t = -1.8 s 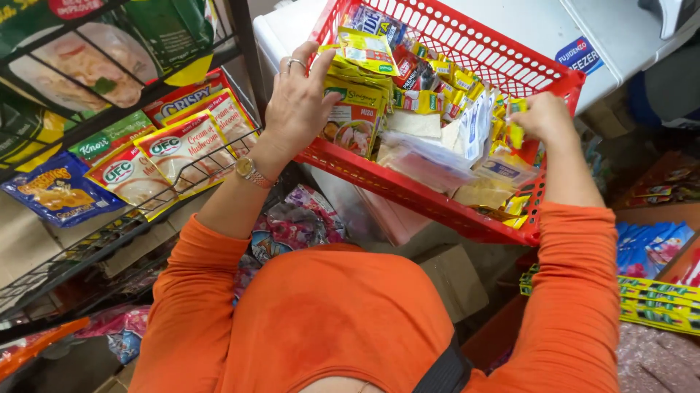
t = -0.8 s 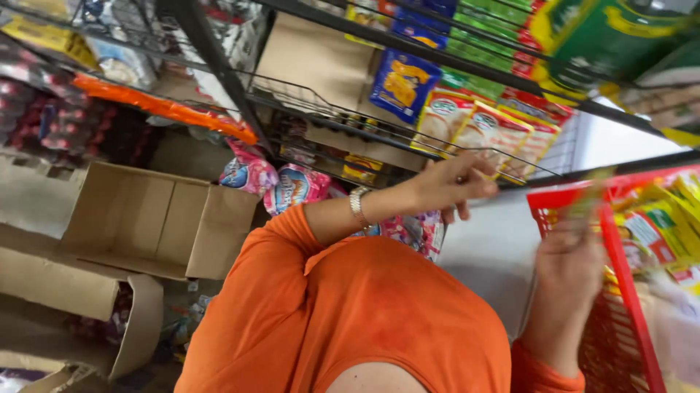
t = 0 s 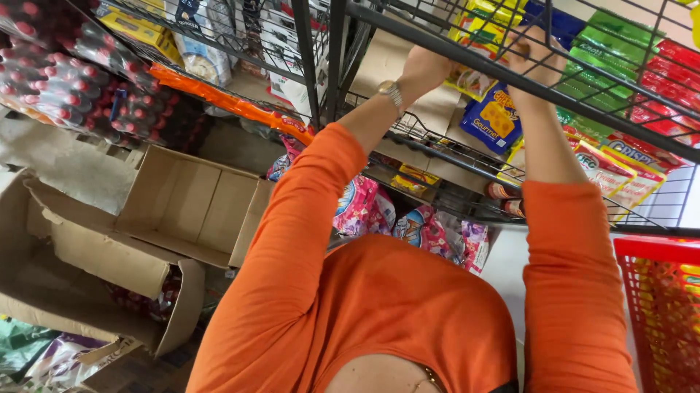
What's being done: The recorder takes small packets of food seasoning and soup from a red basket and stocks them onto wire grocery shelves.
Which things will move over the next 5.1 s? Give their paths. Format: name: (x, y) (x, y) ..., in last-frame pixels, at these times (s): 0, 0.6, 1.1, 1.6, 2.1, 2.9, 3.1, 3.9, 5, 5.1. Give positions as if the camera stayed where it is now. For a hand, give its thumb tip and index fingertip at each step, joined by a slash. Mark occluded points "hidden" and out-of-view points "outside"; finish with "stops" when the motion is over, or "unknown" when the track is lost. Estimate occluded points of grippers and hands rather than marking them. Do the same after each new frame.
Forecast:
yellow Knorr miso soup packet: (475, 68) hidden hidden hidden hidden hidden (475, 49) stops
yellow Knorr miso soup packet: outside outside outside outside outside outside outside outside (690, 294) (643, 244)
blue cheese powder packet: (495, 117) (495, 117) (495, 117) (495, 117) (515, 91) (518, 93) (497, 110) stops
right hand: (515, 43)/(515, 32) (459, 92)/(463, 91) (455, 92)/(461, 97) (529, 103)/(521, 93) (488, 112)/(493, 108) (484, 117)/(490, 127) (493, 154)/(496, 151) outside outside (657, 254)/(666, 250)

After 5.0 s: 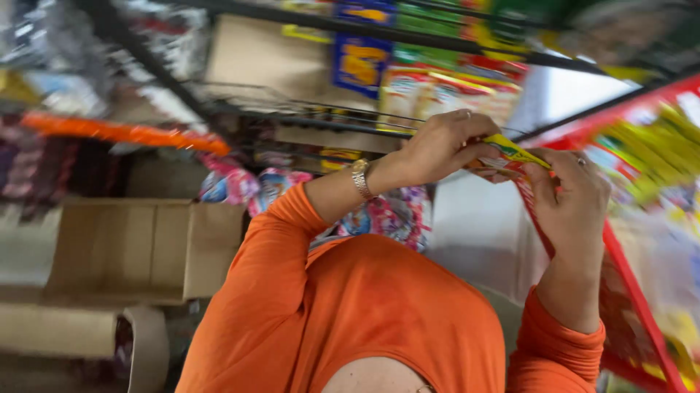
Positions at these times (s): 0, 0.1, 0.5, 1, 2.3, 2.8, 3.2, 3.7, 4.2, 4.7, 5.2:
yellow Knorr miso soup packet: (505, 158) (454, 129) (272, 30) (286, 5) (285, 13) (285, 13) (285, 13) (285, 13) hidden hidden hidden
yellow Knorr miso soup packet: (612, 172) (612, 172) (612, 172) (612, 172) (612, 172) (612, 141) (654, 143) (466, 140) (271, 55) (273, 29) (275, 15)
left hand: (490, 150)/(493, 134) (433, 131)/(432, 110) (256, 27)/(250, 21) outside/(265, 2) (383, 128)/(374, 117) (599, 155)/(602, 114) (610, 147)/(633, 88) (440, 123)/(436, 107) (260, 53)/(255, 46) (265, 20)/(254, 20) (282, 34)/(280, 26)
right hand: (534, 162)/(535, 152) (471, 133)/(473, 127) (271, 8)/outside outside (444, 127)/(442, 108) (596, 151)/(633, 139) (667, 155)/(687, 140) (471, 160)/(463, 148) (304, 24)/(299, 9) outside outside

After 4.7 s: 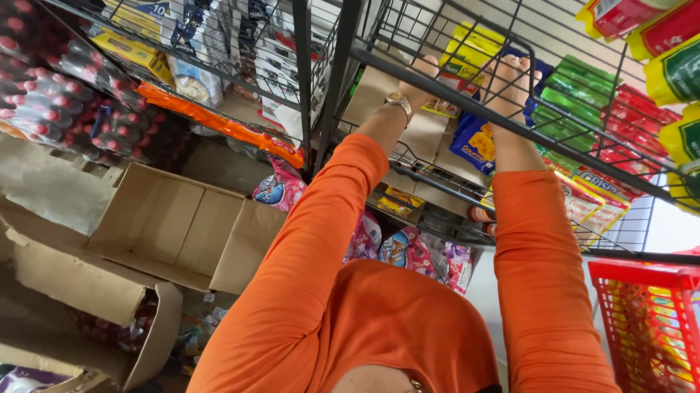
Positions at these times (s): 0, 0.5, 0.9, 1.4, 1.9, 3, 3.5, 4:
yellow Knorr miso soup packet: (451, 90) (461, 80) (469, 92) (483, 109) (483, 109) (483, 109) hidden hidden
yellow and purple Knorr soup packet: outside outside outside outside outside (589, 238) (443, 88) (436, 81)
left hand: (441, 76)/(430, 72) (456, 97)/(455, 89) (466, 107)/(473, 98) (623, 332)/(636, 324) outside (568, 236)/(576, 227) (419, 63)/(414, 70) (421, 60)/(418, 62)
right hand: (490, 74)/(491, 74) (488, 74)/(492, 71) (500, 98)/(506, 91) outside outside (617, 240)/(620, 233) (467, 76)/(467, 71) (415, 117)/(409, 109)

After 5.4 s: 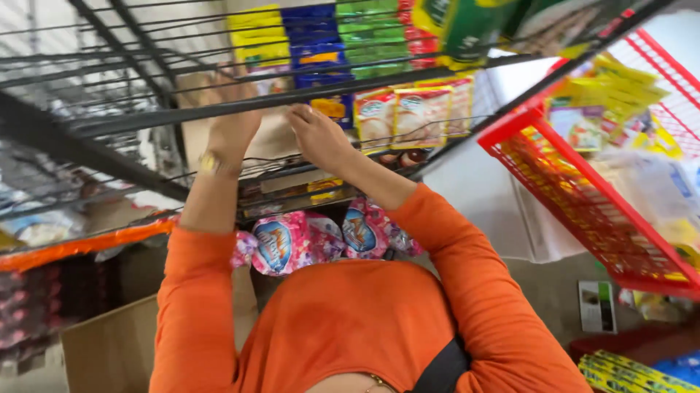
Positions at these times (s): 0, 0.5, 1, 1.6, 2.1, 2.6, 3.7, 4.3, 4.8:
yellow and purple Knorr soup packet: (266, 85) (323, 101) (323, 101) (323, 101) hidden hidden hidden hidden hidden
yellow and purple Knorr soup packet: (580, 127) (592, 149) (595, 145) (573, 166) (351, 135) (312, 102) (290, 106) stops
left hand: (249, 91)/(240, 70) (594, 184)/(613, 172) (600, 162)/(597, 160) (593, 187)/(570, 159) (334, 151)/(326, 142) (284, 101)/(284, 103) (381, 171)/(367, 156) (623, 163)/(630, 144) (644, 166)/(670, 117)
right hand: (301, 132)/(292, 117) (642, 156)/(648, 145) (631, 152)/(661, 133) (606, 187)/(608, 161) (375, 122)/(378, 116) (323, 76)/(329, 81) (383, 149)/(374, 131) (658, 162)/(671, 146) outside/(699, 151)

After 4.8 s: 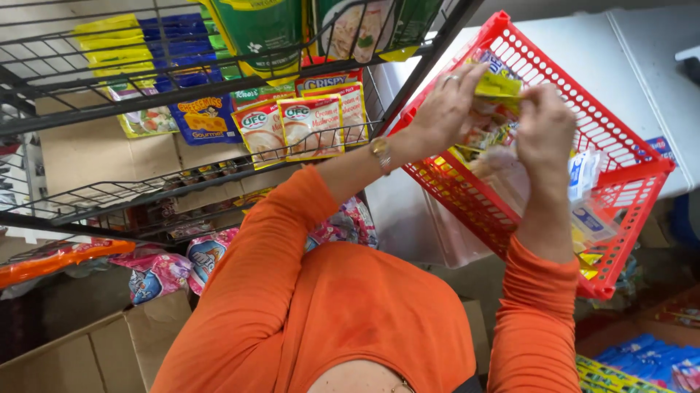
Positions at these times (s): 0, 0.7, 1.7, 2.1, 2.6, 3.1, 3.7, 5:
yellow Knorr miso soup packet: (492, 111) (383, 120) (168, 104) (179, 105) (176, 109) (107, 134) (140, 131) (140, 131)
yellow Knorr miso soup packet: hidden hidden hidden hidden hidden (348, 72) (463, 82) (284, 196)
left hand: (480, 124)/(484, 69) (336, 126)/(345, 116) (102, 124)/(95, 120) (125, 109)/(128, 107) (124, 110)/(123, 113) (92, 154)/(75, 149) (442, 103)/(450, 92) (217, 176)/(230, 155)
right hand: (528, 101)/(527, 100) (387, 161)/(393, 157) (136, 98)/(140, 89) (132, 88)/(141, 89) (125, 77)/(136, 81) (99, 128)/(81, 114) (488, 97)/(487, 89) (306, 186)/(301, 170)

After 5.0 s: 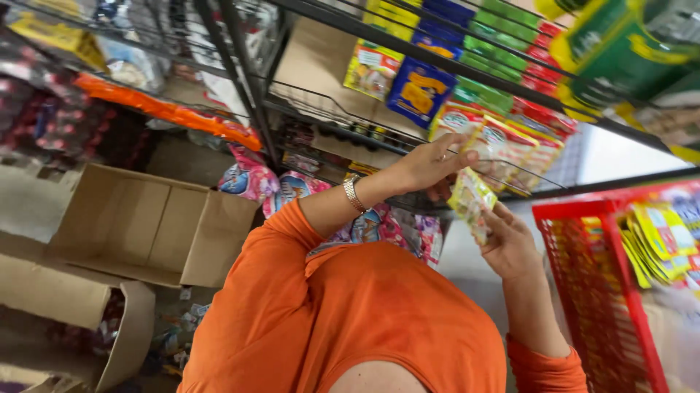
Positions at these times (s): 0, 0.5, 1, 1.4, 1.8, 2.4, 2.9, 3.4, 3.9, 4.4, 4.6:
yellow Knorr miso soup packet: (472, 202) (374, 67) (357, 62) (366, 64) (367, 62) (356, 51) (371, 67) stops
yellow Knorr miso soup packet: (667, 229) (667, 229) (667, 229) (667, 229) (667, 229) (667, 229) (674, 252) (678, 244) (695, 284) (472, 218) (420, 152)
left hand: (476, 155)/(467, 140) (351, 60)/(349, 49) (345, 54)/(349, 52) (349, 52)/(346, 37) (352, 44)/(348, 35) (376, 88)/(377, 65) (634, 237)/(636, 235) (649, 231)/(646, 227) (685, 254)/outside (461, 167)/(464, 158) (405, 143)/(406, 128)
right hand: (498, 208)/(497, 191) (388, 52)/(408, 23) (349, 73)/(346, 54) (346, 89)/(345, 77) (341, 85)/(345, 75) (406, 130)/(412, 122) (664, 254)/(670, 239) (679, 261)/(673, 242) (683, 309)/outside (490, 241)/(486, 223) (436, 177)/(446, 151)

